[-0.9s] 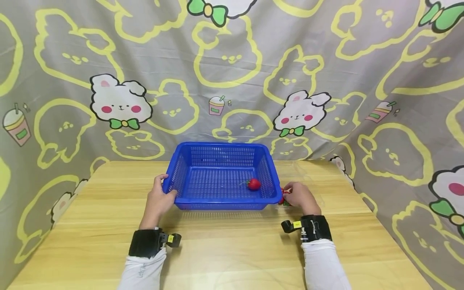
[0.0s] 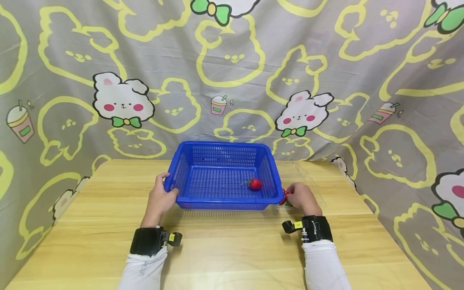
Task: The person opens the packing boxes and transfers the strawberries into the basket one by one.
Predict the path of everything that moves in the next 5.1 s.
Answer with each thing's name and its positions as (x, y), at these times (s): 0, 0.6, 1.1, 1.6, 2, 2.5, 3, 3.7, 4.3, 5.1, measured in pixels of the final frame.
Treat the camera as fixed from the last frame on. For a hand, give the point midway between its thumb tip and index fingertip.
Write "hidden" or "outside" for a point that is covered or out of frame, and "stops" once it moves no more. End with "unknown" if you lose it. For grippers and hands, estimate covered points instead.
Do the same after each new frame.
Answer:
red strawberry: (287, 193) (289, 193) (290, 191) (291, 189) (292, 186) (292, 182) (293, 178) (292, 175) (289, 173) (283, 172)
right hand: (289, 197) (290, 194) (290, 192) (291, 190) (291, 187) (292, 183) (294, 178) (293, 175) (290, 173) (284, 173)

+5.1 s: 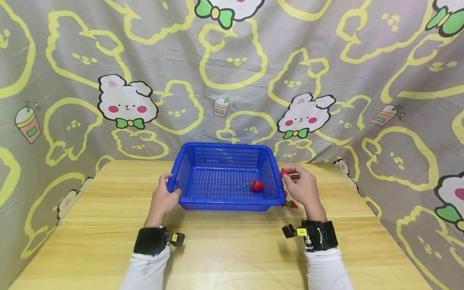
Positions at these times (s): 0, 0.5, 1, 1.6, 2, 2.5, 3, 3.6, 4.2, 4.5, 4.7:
red strawberry: (285, 173) (282, 173) (268, 167) (191, 206) stops
right hand: (285, 174) (282, 173) (269, 168) (259, 170) (263, 169) (278, 170) (292, 173) (293, 192) (289, 203) (290, 205) (291, 207)

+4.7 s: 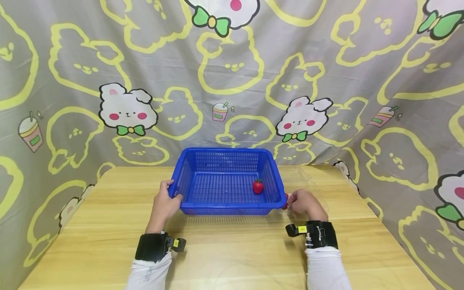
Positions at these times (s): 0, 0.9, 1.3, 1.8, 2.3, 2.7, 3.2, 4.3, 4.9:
red strawberry: (293, 205) (292, 204) (293, 203) (294, 200) (294, 199) (295, 197) (296, 193) (295, 186) (295, 182)
right hand: (292, 209) (291, 208) (292, 205) (293, 201) (293, 200) (294, 197) (295, 193) (295, 186) (294, 182)

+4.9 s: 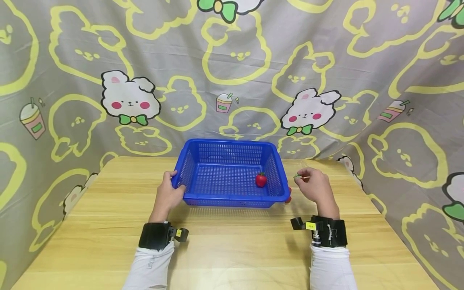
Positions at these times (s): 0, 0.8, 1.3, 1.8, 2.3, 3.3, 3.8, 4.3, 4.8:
red strawberry: (299, 177) (293, 175) (285, 175) (281, 175) (279, 176) (243, 203) stops
right hand: (298, 177) (292, 174) (285, 174) (280, 175) (278, 176) (281, 175) (290, 174) (292, 181) (288, 192)

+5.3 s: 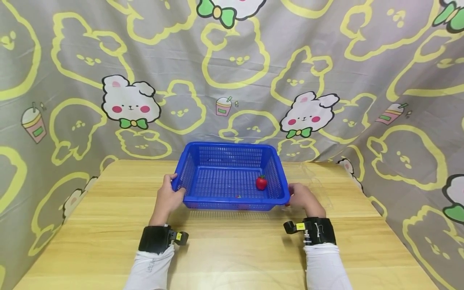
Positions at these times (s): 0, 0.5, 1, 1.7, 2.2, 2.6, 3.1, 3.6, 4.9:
red strawberry: (289, 201) (290, 201) hidden hidden hidden (292, 198) (292, 195) (292, 193) (292, 189)
right hand: (284, 200) (285, 202) (285, 204) (285, 202) (285, 201) (288, 199) (288, 195) (289, 193) (291, 188)

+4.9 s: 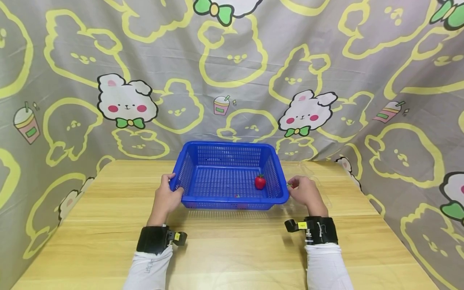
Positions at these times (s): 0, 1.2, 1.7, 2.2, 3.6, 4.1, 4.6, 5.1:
red strawberry: (291, 188) (292, 185) (292, 185) (293, 183) (294, 180) (294, 179) stops
right hand: (290, 187) (291, 185) (291, 183) (292, 182) (292, 178) (292, 177) (289, 176) (288, 174)

